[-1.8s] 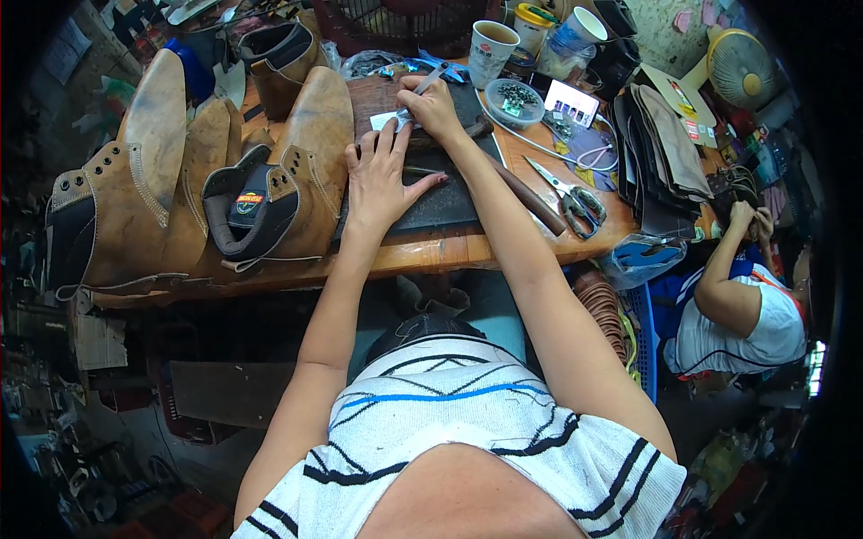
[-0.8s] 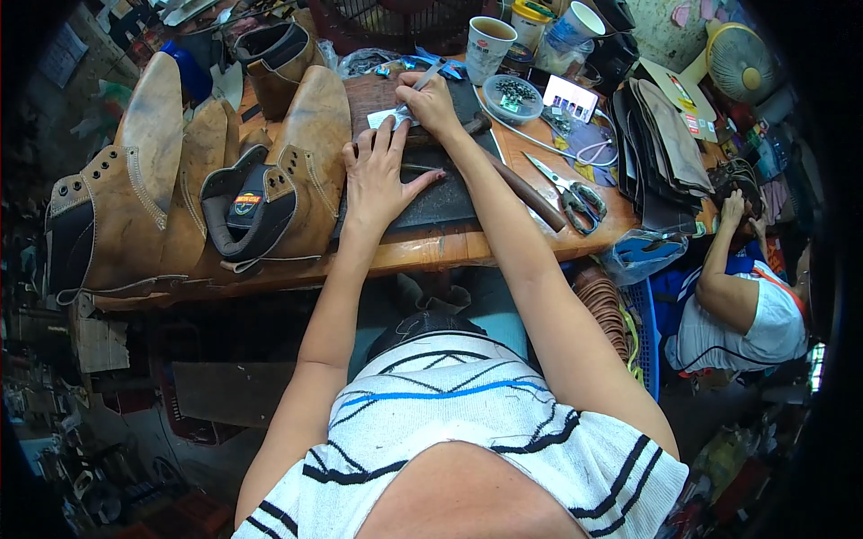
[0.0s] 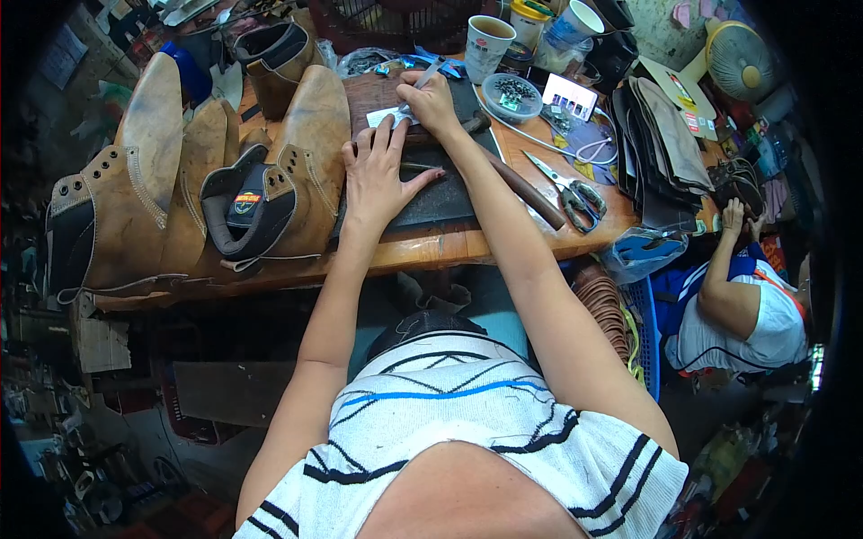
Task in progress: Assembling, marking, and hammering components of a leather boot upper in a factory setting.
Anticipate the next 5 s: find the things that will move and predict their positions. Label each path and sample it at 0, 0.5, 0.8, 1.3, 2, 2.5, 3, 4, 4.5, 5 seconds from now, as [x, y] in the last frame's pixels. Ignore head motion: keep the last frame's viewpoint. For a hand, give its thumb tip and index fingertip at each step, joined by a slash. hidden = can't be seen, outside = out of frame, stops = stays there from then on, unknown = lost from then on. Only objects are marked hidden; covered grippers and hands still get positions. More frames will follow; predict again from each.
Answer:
silver-grey pen: [422, 82] [425, 83] [423, 81] [428, 80] [430, 81] [428, 80] [430, 80] [432, 81] stops
right hand: [399, 88]/[403, 93] [404, 87]/[409, 93] [403, 87]/[407, 94] [407, 85]/[411, 91] [406, 88]/[409, 93] [407, 85]/[411, 92] [409, 85]/[412, 92] [412, 83]/[414, 92] stops

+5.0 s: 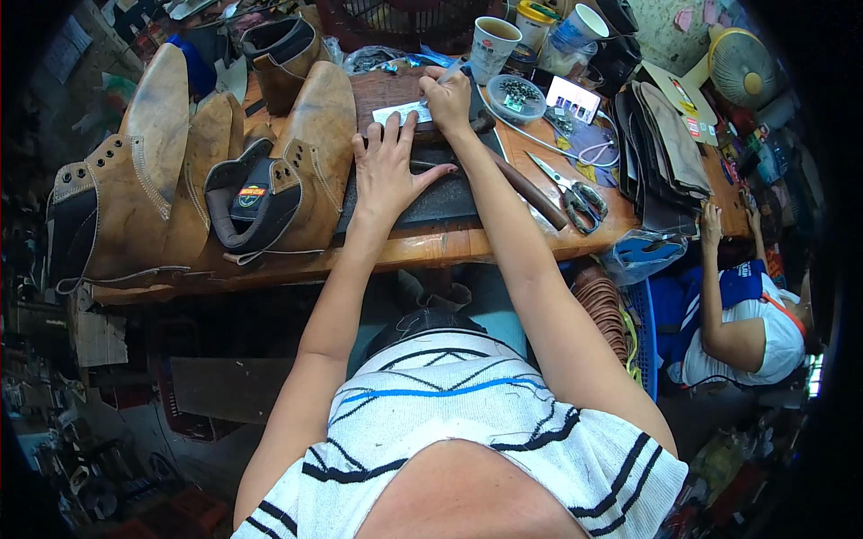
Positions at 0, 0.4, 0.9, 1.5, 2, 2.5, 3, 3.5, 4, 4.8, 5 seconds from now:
right hand: [424, 80]/[423, 88] [428, 79]/[428, 87] [429, 78]/[429, 87] [431, 79]/[434, 88] [434, 80]/[435, 87] [434, 79]/[434, 86] [426, 69]/[423, 70] [419, 87]/[416, 95] [408, 90]/[417, 95] stops

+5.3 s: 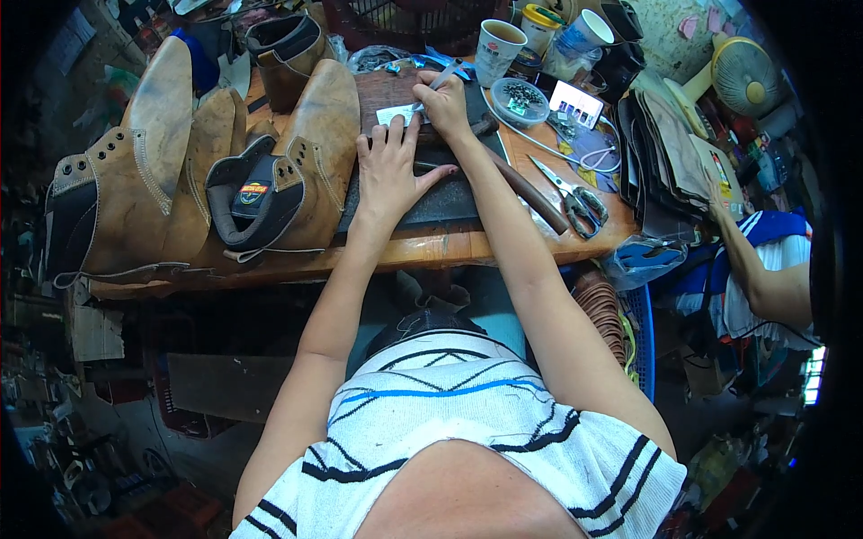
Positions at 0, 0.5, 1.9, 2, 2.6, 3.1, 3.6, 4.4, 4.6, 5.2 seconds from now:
silver-grey pen: [436, 84] [437, 81] [441, 80] [441, 80] [452, 79] [450, 80] [451, 80] [453, 77] [460, 77] hidden
small white paper slip: [399, 115] [399, 115] [399, 115] [399, 115] [399, 115] [399, 115] [399, 115] [399, 115] [399, 115] [531, 59]
right hand: [417, 89]/[424, 96] [418, 86]/[424, 94] [422, 86]/[425, 93] [422, 85]/[426, 93] [432, 82]/[434, 93] [428, 85]/[429, 92] [430, 84]/[430, 92] [429, 78]/[424, 83] [438, 69]/[436, 63] [546, 46]/[552, 38]

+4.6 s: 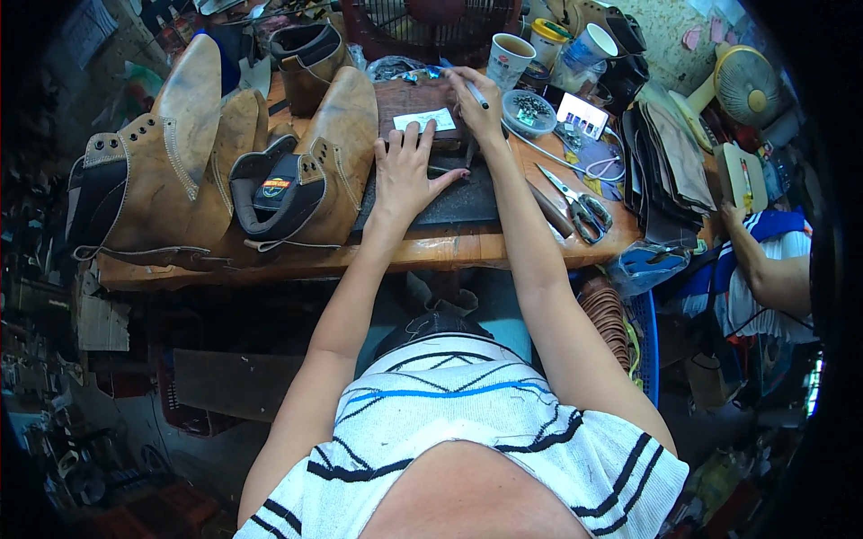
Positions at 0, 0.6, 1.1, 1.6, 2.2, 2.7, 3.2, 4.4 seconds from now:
small white paper slip: [423, 120] [530, 68] [694, 162] [694, 161] [710, 171] [709, 174] hidden hidden
left hand: [463, 174]/[431, 123] [459, 160]/[425, 101] [452, 164]/[428, 120] [449, 165]/[425, 124] stops
right hand: [450, 80]/[447, 74] [551, 58]/[557, 50] [705, 172]/[711, 170] [710, 174]/[715, 174] [718, 192]/[725, 194] [717, 188]/[724, 192] [720, 182]/[725, 191] [736, 191]/[733, 191]

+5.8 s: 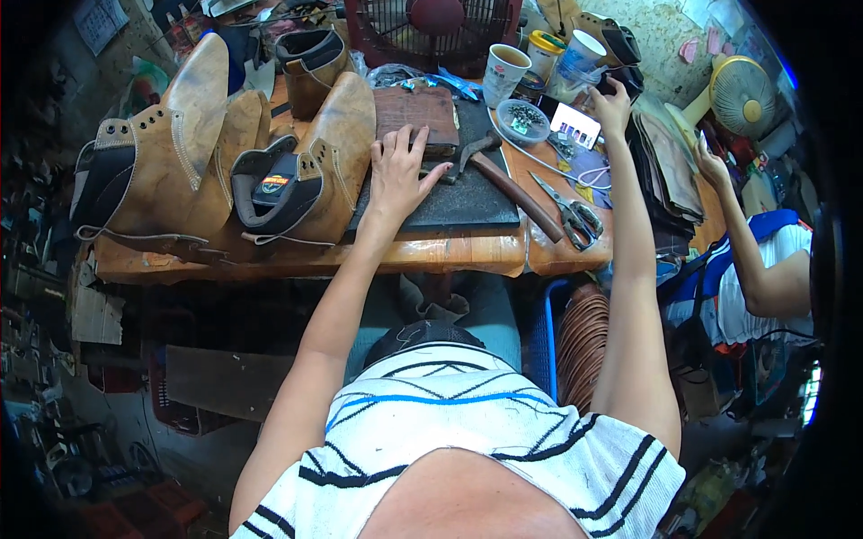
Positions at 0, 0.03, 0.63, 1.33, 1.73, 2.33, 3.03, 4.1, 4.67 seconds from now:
tan leather boot upper with tongue logo: [317, 168] [317, 168] [317, 168] [362, 171] [385, 177] [333, 237] [312, 266] [75, 217] [109, 129]
left hand: [448, 163]/[427, 128] [447, 164]/[426, 128] [354, 212]/[322, 179] [379, 285]/[385, 281] [406, 309]/[408, 292] [290, 284]/[310, 231] [269, 304]/[282, 251] [42, 303]/[47, 259] [45, 156]/[55, 136]
right hand: [591, 85]/[607, 79] [585, 89]/[598, 80] [435, 191]/[436, 185] [434, 262]/[425, 149] [428, 214]/[400, 188] [384, 264]/[355, 210] [366, 264]/[335, 239] [59, 179]/[59, 140] [124, 56]/[126, 31]

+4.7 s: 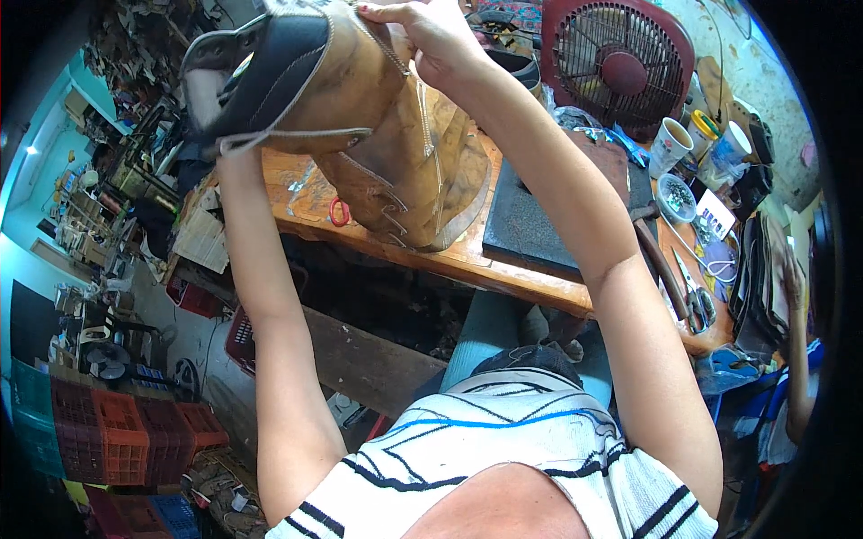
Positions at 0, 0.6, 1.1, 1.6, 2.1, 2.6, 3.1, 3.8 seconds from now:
tan leather boot upper with tongue logo: [317, 74] [382, 75] [400, 84] [398, 81] [418, 72] stops
left hand: [220, 72]/[236, 57] [291, 51]/[307, 48] [324, 69]/[337, 73] [294, 64]/[272, 38] [431, 100]/[317, 59] [554, 235]/[549, 214] [558, 236]/[551, 216] unknown
right hand: [359, 11]/outside [437, 56]/[460, 47] [453, 82]/[472, 78] [447, 93]/[475, 81] [620, 116]/[618, 108] [603, 138]/[594, 132] [591, 139]/[589, 128] [590, 128]/[585, 118]

